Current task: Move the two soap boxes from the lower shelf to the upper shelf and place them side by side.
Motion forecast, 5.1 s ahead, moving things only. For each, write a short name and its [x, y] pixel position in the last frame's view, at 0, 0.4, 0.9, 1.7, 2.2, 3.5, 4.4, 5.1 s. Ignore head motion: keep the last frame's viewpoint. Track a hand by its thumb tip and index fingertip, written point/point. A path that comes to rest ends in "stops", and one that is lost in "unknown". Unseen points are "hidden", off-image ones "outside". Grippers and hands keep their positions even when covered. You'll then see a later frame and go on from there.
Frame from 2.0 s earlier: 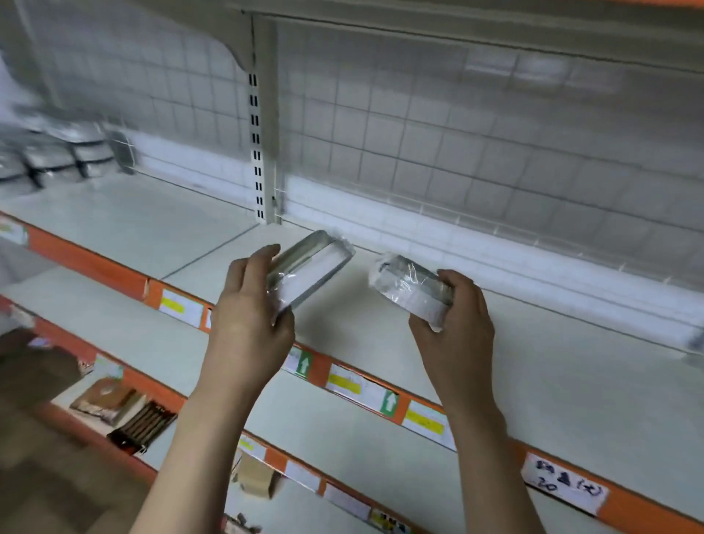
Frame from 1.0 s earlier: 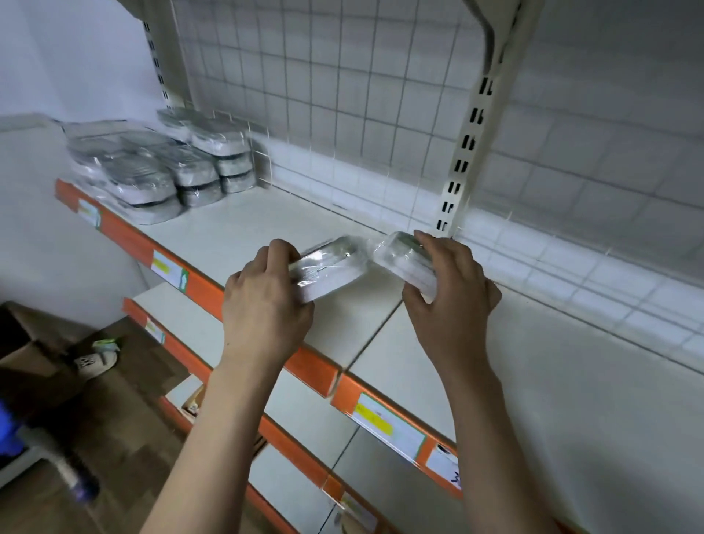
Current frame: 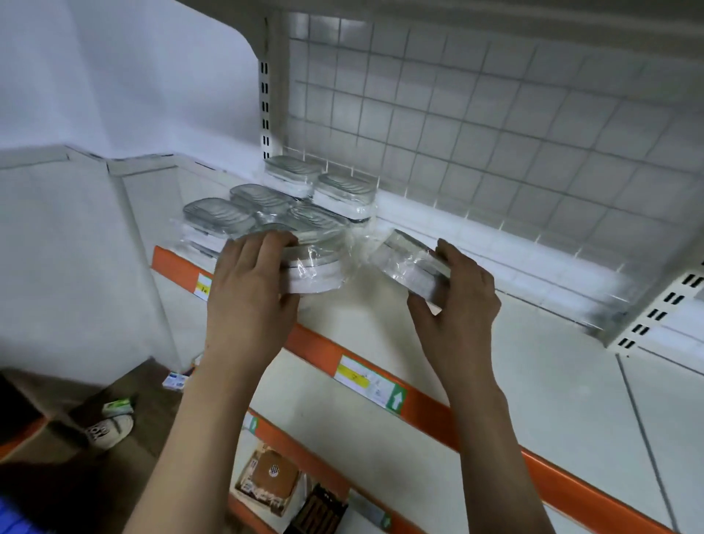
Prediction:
wrapped white soap box with gray-green lid: [311, 264] [281, 192] [245, 163] [235, 161] [235, 160] [310, 199] hidden hidden
wrapped white soap box with gray-green lid: [411, 266] [352, 204] [294, 172] [278, 180] [282, 180] [345, 216] hidden hidden
left hand: [282, 290]/[286, 243] [245, 225]/[260, 185] [231, 194]/[250, 167] [259, 195]/[265, 172] [259, 194]/[268, 172] [495, 421]/[493, 392] outside outside
right hand: [414, 295]/[437, 243] [362, 236]/[378, 194] [317, 212]/[331, 175] [296, 212]/[309, 197] [295, 210]/[309, 195] [571, 464]/[575, 431] outside outside

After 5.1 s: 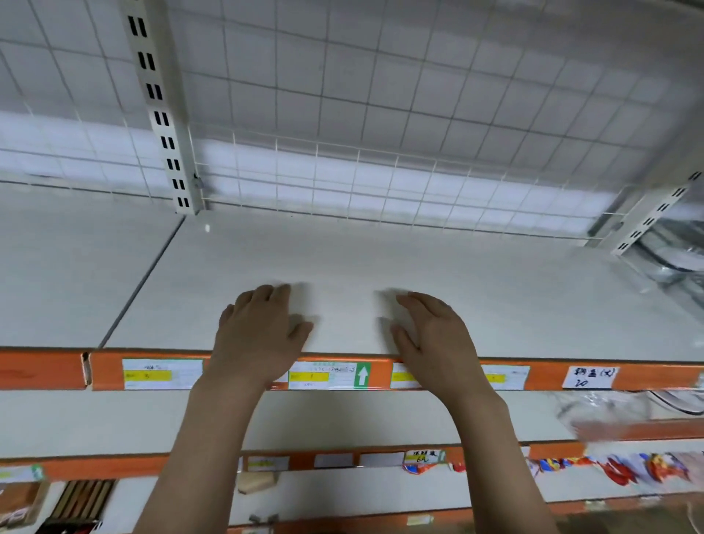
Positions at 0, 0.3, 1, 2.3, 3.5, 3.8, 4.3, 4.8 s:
wrapped white soap box with gray-green lid: hidden [685, 244] [685, 244] [700, 241] outside outside [682, 278] [575, 279]
wrapped white soap box with gray-green lid: hidden outside outside outside outside outside outside [658, 276]
left hand: [308, 310]/[287, 276] [390, 308]/[368, 277] [512, 330]/[483, 303] outside outside outside outside [634, 315]/[612, 267]
right hand: [396, 327]/[400, 301] [466, 317]/[464, 296] [561, 327]/[548, 300] outside outside outside outside [684, 308]/[694, 263]

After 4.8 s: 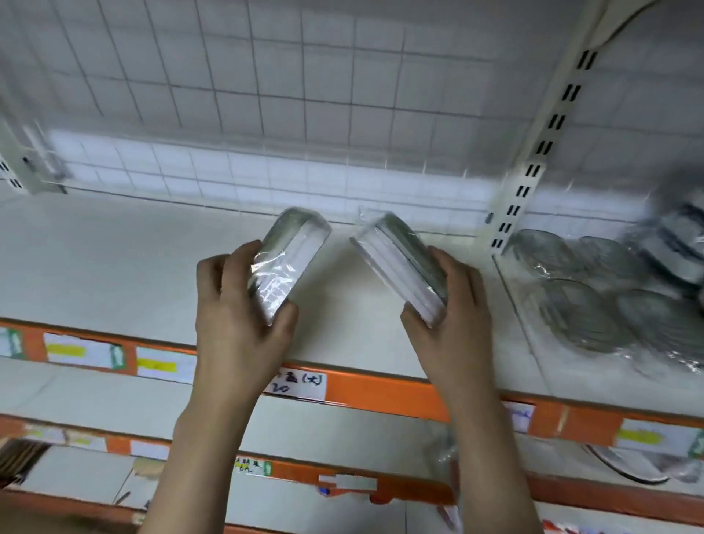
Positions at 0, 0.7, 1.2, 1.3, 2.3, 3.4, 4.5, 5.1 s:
wrapped white soap box with gray-green lid: [287, 262] [31, 223] outside outside outside outside outside outside
wrapped white soap box with gray-green lid: [401, 265] [201, 240] [110, 211] [68, 209] outside outside outside outside
left hand: [288, 303]/[261, 240] [60, 268]/[39, 229] outside outside outside outside outside outside
right hand: [410, 306]/[430, 247] [220, 271]/[226, 229] [123, 237]/[128, 201] [81, 232]/[82, 196] outside outside outside outside

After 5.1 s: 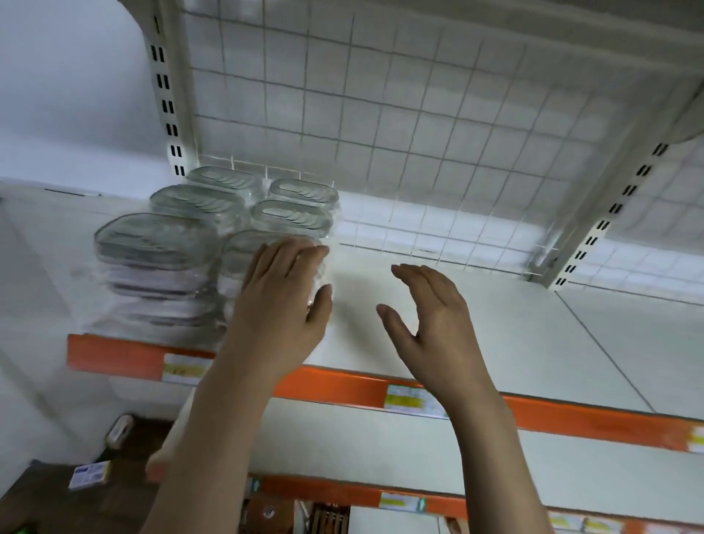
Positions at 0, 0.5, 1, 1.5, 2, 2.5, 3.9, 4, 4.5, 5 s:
left hand: [323, 284]/[319, 254] [555, 399]/[548, 372] [587, 365]/[572, 340] [694, 368]/[674, 345] outside outside outside outside outside outside
right hand: [384, 302]/[392, 269] [626, 410]/[611, 373] [644, 389]/[627, 363] outside outside outside outside outside outside outside

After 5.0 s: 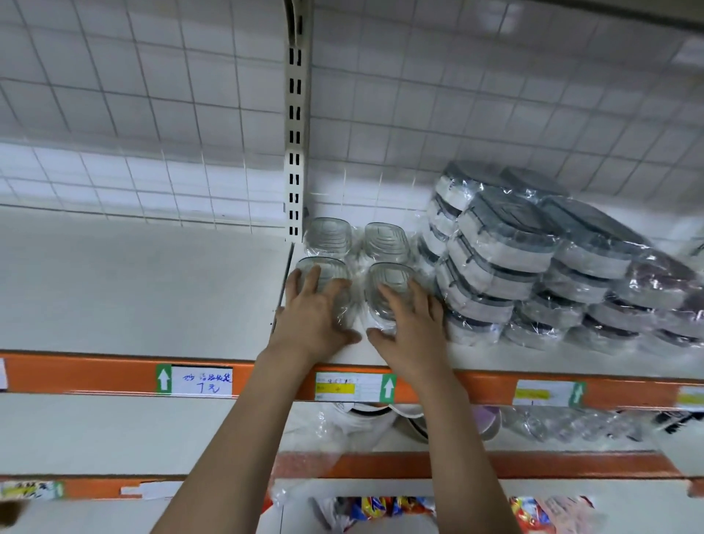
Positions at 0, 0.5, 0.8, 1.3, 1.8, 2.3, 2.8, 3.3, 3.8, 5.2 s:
wrapped white soap box with gray-green lid: [323, 286] [289, 276] [237, 274] [90, 270] outside outside outside outside outside outside
wrapped white soap box with gray-green lid: [391, 292] [386, 280] [349, 270] [207, 251] outside outside outside outside outside outside
left hand: [358, 336]/[347, 280] [304, 305]/[314, 293] [248, 325]/[255, 266] [68, 309]/[24, 248] outside outside outside outside unknown
right hand: [369, 325]/[379, 276] [375, 311]/[376, 273] [330, 304]/[341, 270] [209, 293]/[219, 242] outside outside outside outside outside outside

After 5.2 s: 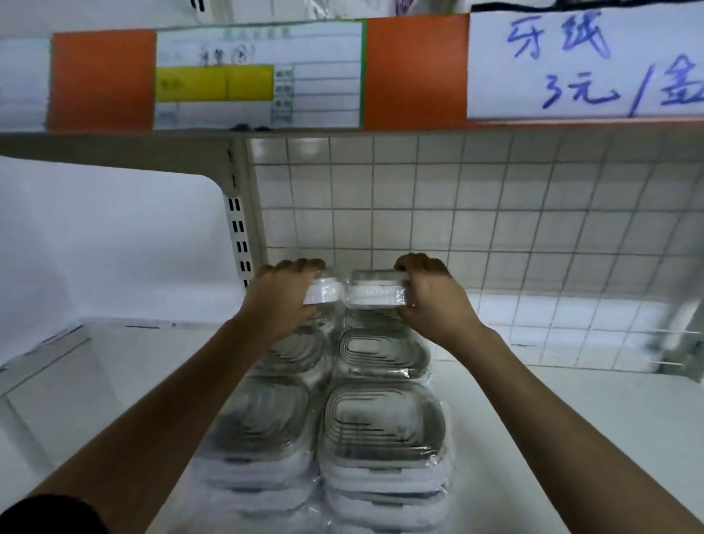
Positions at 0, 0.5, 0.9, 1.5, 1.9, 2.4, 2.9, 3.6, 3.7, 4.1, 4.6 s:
wrapped white soap box with gray-green lid: [317, 288] [307, 295] [308, 293] [309, 294] [284, 289] [284, 289] [284, 289] hidden hidden hidden hidden
wrapped white soap box with gray-green lid: [380, 288] [368, 299] [369, 297] [369, 298] [385, 299] [385, 299] [385, 299] hidden hidden hidden hidden
left hand: [327, 309]/[320, 265] [311, 309]/[315, 274] [312, 308]/[319, 277] [312, 309]/[322, 277] [377, 306]/[382, 268] [593, 384]/[575, 350] outside/[702, 423] outside outside outside outside
right hand: [406, 303]/[398, 268] [360, 320]/[373, 279] [367, 306]/[375, 275] [367, 307]/[373, 276] [396, 303]/[402, 268] [637, 379]/[622, 336] outside outside outside outside outside

